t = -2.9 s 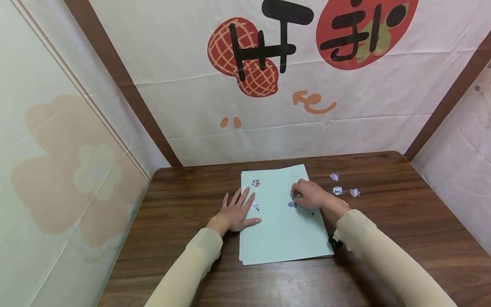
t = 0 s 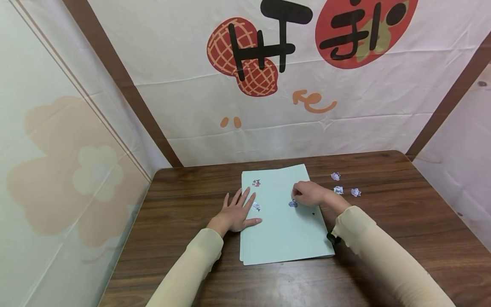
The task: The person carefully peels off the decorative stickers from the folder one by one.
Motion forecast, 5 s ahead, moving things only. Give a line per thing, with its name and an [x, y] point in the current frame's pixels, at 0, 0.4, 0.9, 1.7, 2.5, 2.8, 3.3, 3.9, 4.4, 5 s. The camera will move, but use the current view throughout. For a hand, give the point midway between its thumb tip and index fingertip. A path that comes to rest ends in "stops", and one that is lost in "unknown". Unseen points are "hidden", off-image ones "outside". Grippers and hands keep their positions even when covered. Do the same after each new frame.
blue-purple cartoon sticker: [293, 204] [293, 205] [293, 204] [293, 201] [301, 207] [310, 213] [333, 229] [347, 246] [351, 251] [349, 252]
right hand: [284, 196] [284, 197] [285, 196] [285, 194] [292, 203] [302, 209] [325, 225] [338, 241] [339, 242] [331, 225]

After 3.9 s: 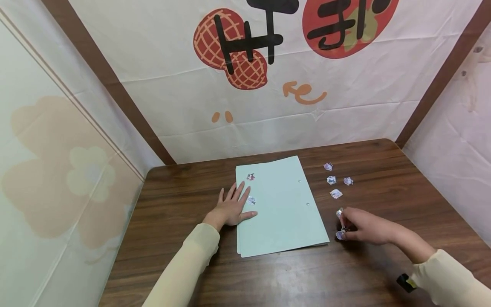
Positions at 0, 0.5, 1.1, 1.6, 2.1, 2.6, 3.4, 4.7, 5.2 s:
right hand: [331, 230] [333, 232] [324, 216] [300, 200] [276, 195] [255, 194] [239, 198] stops

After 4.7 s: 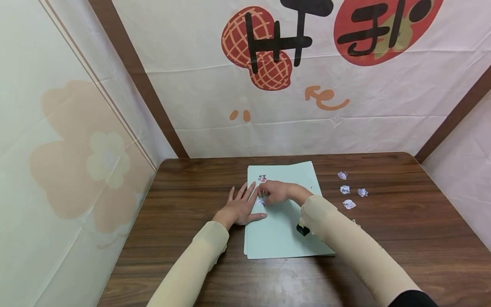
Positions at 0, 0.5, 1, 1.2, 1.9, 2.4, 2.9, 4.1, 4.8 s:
white-lilac cartoon sticker: [262, 202] [262, 202] [262, 202] [262, 202] [261, 201] [261, 199] [270, 199] [318, 214] [317, 258]
right hand: [253, 200] [251, 198] [251, 197] [251, 196] [252, 195] [253, 194] [263, 194] [309, 213] [307, 254]

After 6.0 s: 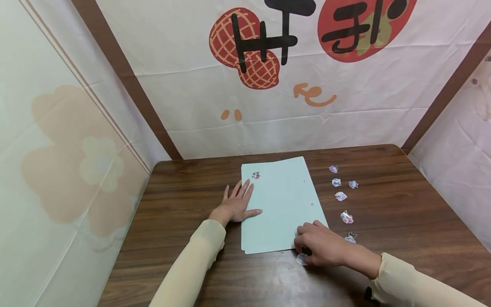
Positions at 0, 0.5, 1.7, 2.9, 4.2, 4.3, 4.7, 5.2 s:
right hand: [291, 257] [289, 252] [259, 186] [249, 176] stops

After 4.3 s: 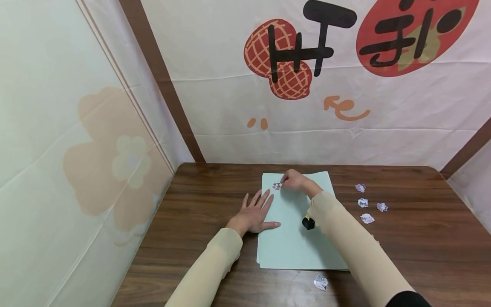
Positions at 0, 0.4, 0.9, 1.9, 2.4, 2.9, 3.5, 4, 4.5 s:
pink-purple cartoon sticker: [277, 186] [277, 186] [277, 186] [277, 186] [277, 186] [276, 184] [281, 181] [283, 202] [286, 251]
right hand: [271, 184] [271, 184] [271, 182] [269, 183] [269, 183] [271, 181] [272, 183] [273, 202] [275, 248]

